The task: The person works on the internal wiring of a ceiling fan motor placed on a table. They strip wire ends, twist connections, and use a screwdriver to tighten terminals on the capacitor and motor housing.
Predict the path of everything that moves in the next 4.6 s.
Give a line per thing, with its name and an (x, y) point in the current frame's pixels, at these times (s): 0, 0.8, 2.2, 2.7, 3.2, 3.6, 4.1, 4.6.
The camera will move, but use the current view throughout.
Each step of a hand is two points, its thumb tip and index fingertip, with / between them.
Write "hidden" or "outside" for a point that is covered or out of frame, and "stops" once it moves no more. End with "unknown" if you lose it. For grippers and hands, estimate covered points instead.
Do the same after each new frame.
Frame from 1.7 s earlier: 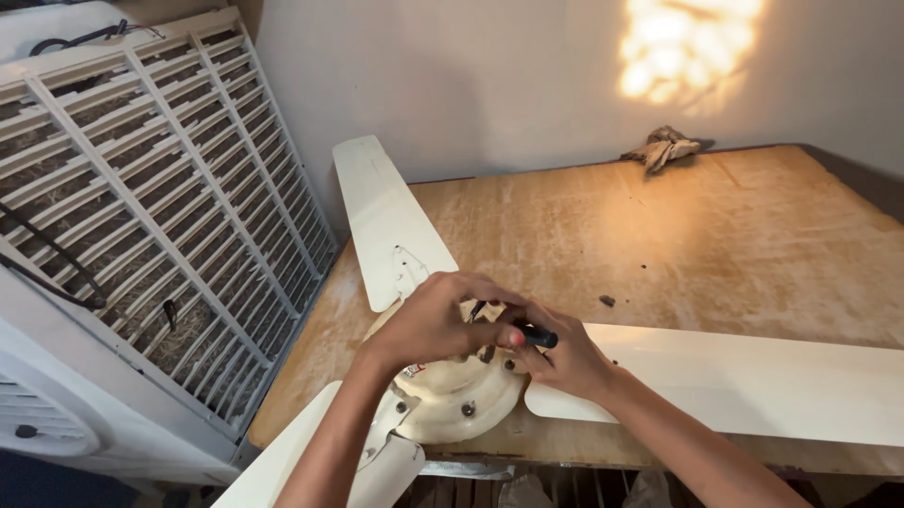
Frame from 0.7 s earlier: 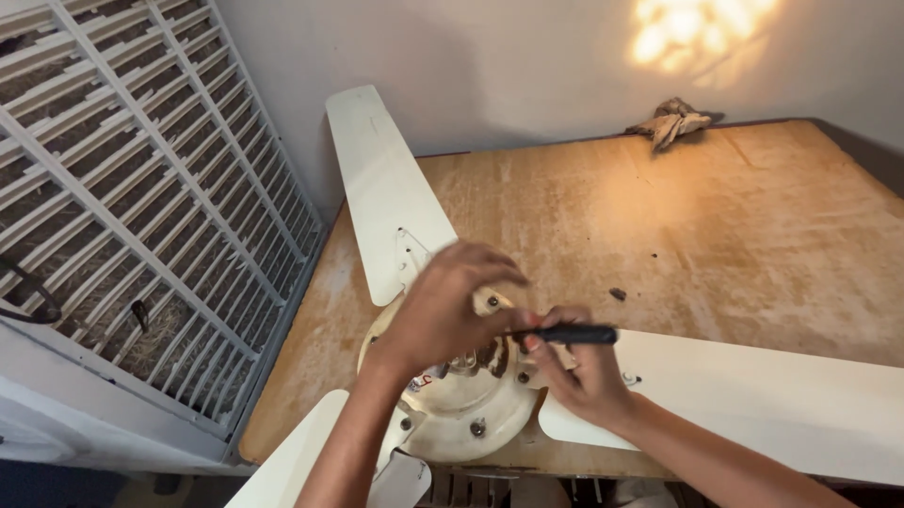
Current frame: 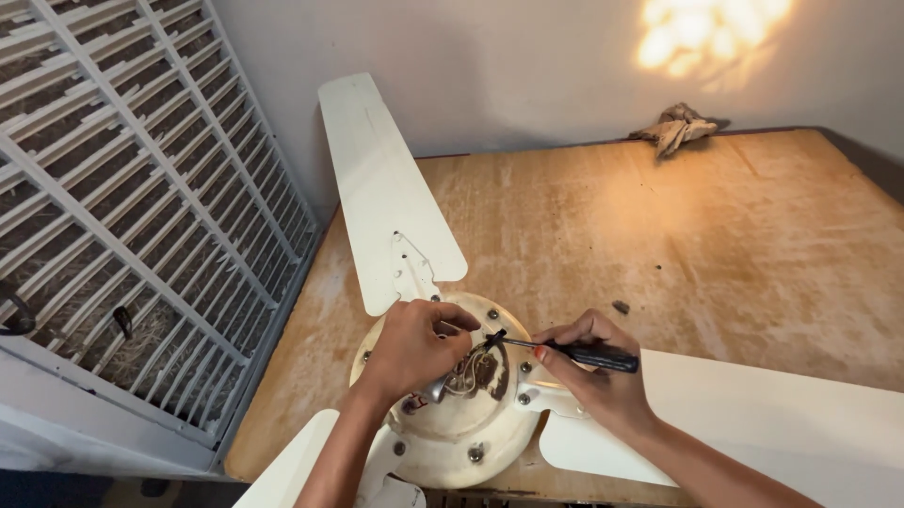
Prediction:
black-handled screwdriver: (576, 353) (570, 378) (555, 383) (578, 342) (575, 340) (566, 347) stops
left hand: (458, 336)/(470, 326) (457, 334)/(470, 324) (454, 332)/(467, 324) (473, 328)/(466, 330) (457, 393)/(435, 311) (396, 358)/(416, 319) (385, 346)/(434, 313) (391, 352)/(428, 311)
right hand: (545, 352)/(564, 349) (536, 373)/(553, 371) (522, 376)/(542, 376) (549, 335)/(563, 334) (547, 343)/(559, 330) (538, 350)/(550, 339) stops

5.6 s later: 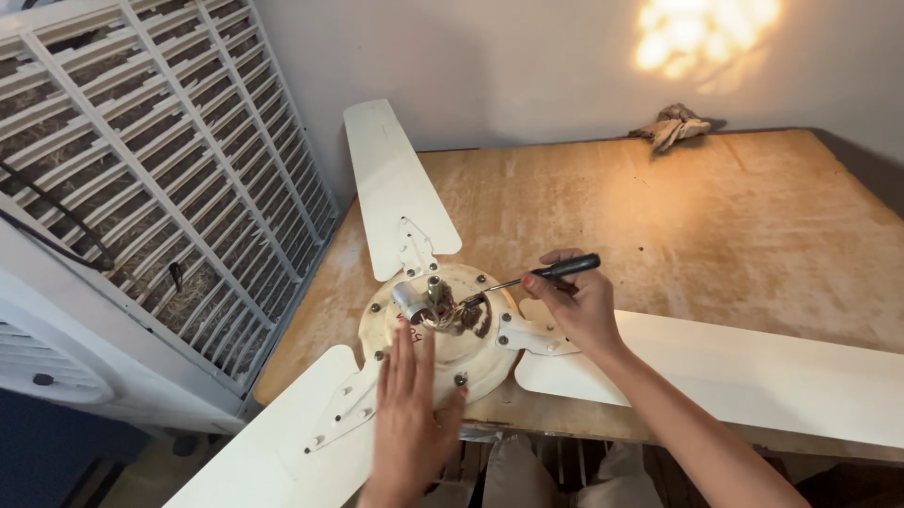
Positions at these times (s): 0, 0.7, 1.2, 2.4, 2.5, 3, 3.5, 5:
black-handled screwdriver: (548, 272) (560, 299) (488, 338) (461, 325) (462, 328) (444, 334) (430, 333) (440, 329)
left hand: (456, 391)/(424, 331) (466, 402)/(439, 369) (470, 403)/(440, 369) (457, 376)/(453, 352) (450, 371)/(454, 354) (456, 372)/(455, 360) (452, 375)/(451, 360) (456, 367)/(458, 358)
right hand: (529, 278)/(540, 267) (542, 304)/(544, 290) (484, 354)/(481, 333) (469, 348)/(467, 336) (468, 349)/(467, 339) (432, 326)/(414, 320) (434, 325)/(403, 310) (431, 328)/(412, 303)

